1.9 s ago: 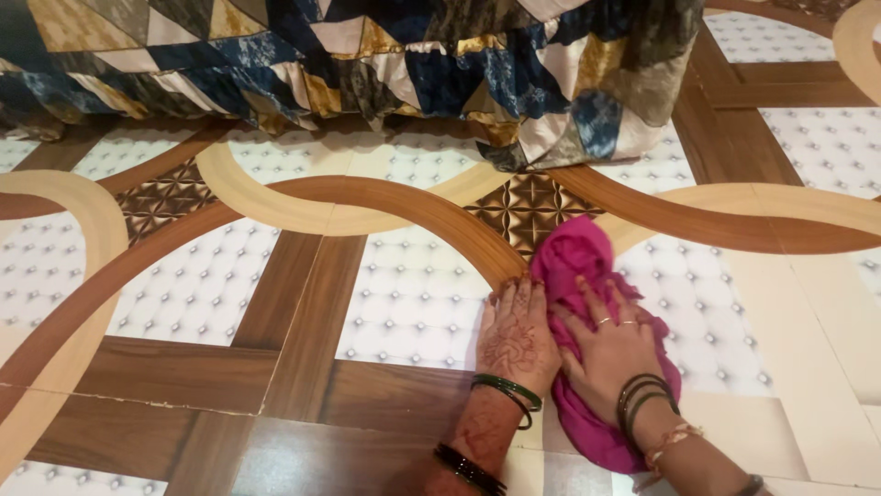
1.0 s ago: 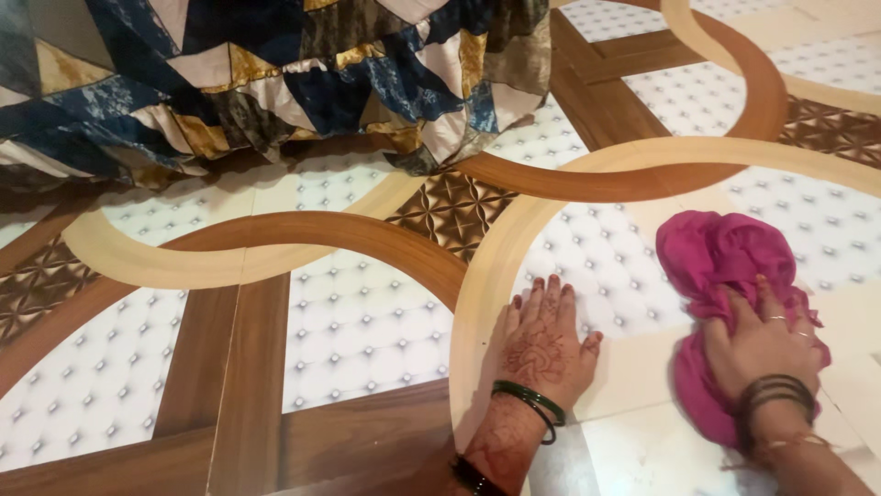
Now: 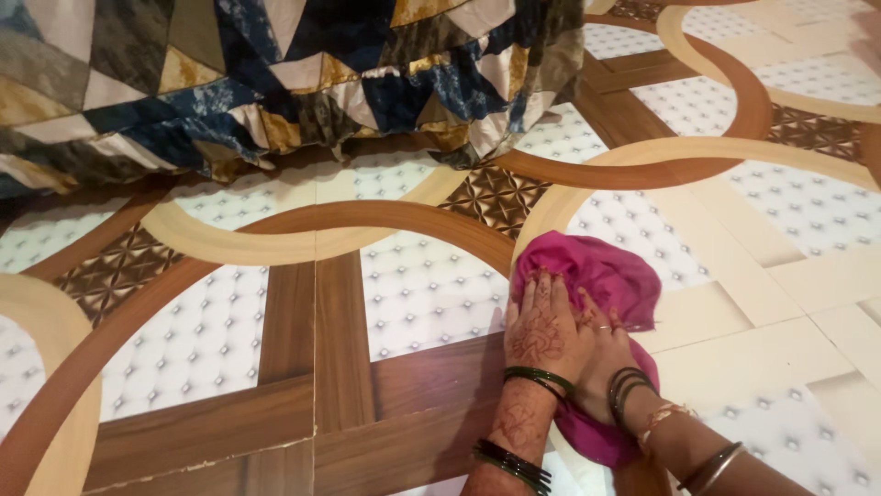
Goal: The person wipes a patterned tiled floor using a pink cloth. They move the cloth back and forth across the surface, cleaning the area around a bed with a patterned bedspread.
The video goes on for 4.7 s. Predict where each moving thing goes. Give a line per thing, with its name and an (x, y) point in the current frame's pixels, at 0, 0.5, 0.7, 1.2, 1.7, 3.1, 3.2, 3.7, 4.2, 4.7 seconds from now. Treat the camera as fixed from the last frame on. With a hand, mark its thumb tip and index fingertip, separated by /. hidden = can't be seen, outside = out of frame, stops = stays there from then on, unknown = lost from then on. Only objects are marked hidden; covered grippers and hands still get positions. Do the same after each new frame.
pink cloth: (592, 320) (576, 320) (609, 329) (727, 348) (735, 346) (672, 386) (682, 379) (866, 362) outside outside
left hand: (588, 314)/(554, 274) (556, 357)/(524, 310) (586, 365)/(553, 314) (669, 383)/(640, 327) (672, 386)/(644, 328) (645, 369)/(608, 322) (656, 368)/(618, 320) (808, 412)/(767, 344) outside/(866, 418) (818, 494)/(782, 415)
right hand: (556, 376)/(554, 317) (557, 333)/(557, 297) (595, 339)/(598, 303) (710, 352)/(726, 325) (715, 348)/(730, 322) (646, 408)/(650, 365) (669, 391)/(672, 342) (833, 358)/(864, 326) outside (852, 449)/outside

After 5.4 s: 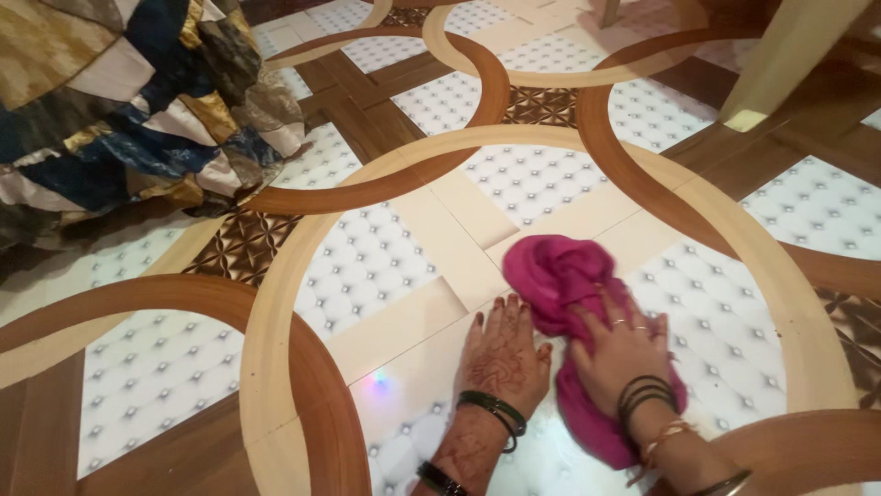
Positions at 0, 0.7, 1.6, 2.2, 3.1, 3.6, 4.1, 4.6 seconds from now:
pink cloth: (589, 328) (661, 310) (614, 323) (452, 375) (428, 309) (297, 349) (229, 302) (369, 225)
left hand: (546, 346)/(521, 303) (584, 337)/(558, 293) (492, 402)/(469, 351) (389, 411)/(369, 359) (297, 413)/(263, 371) (231, 401)/(187, 369) (185, 326)/(140, 315) (290, 290)/(256, 262)
right hand: (574, 342)/(584, 303) (628, 315)/(651, 285) (582, 331)/(599, 295) (419, 393)/(430, 342) (410, 319)/(427, 277) (257, 386)/(264, 332) (210, 319)/(207, 288) (347, 233)/(355, 202)

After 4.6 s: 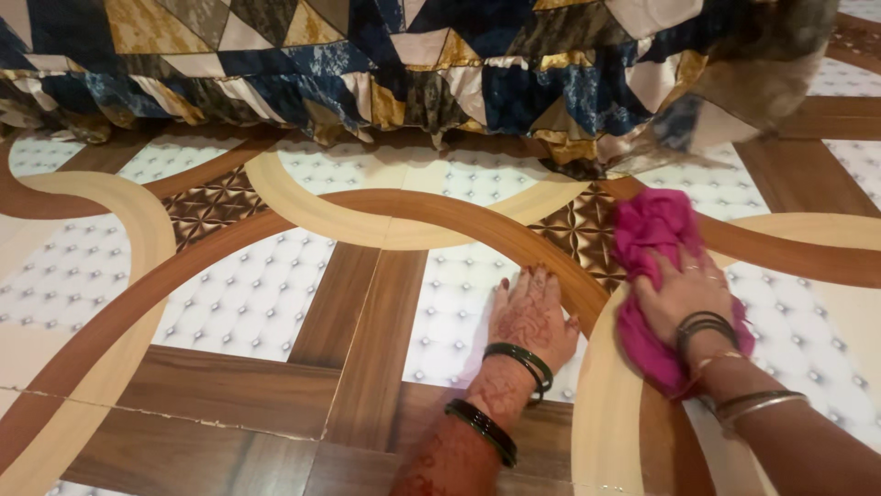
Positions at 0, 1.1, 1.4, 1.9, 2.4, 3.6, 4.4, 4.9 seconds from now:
pink cloth: (666, 278) (526, 398) (535, 352) (587, 307) (642, 309) (624, 376) (716, 321) (611, 285)
left hand: (575, 318)/(547, 270) (450, 398)/(433, 350) (450, 390)/(435, 347) (529, 347)/(504, 302) (528, 333)/(502, 291) (579, 355)/(558, 311) (547, 368)/(521, 322) (517, 323)/(503, 288)
right hand: (639, 277)/(657, 245) (476, 408)/(499, 356) (508, 359)/(524, 320) (561, 312)/(579, 281) (605, 312)/(632, 285) (609, 383)/(614, 345) (671, 313)/(710, 290) (557, 276)/(594, 251)

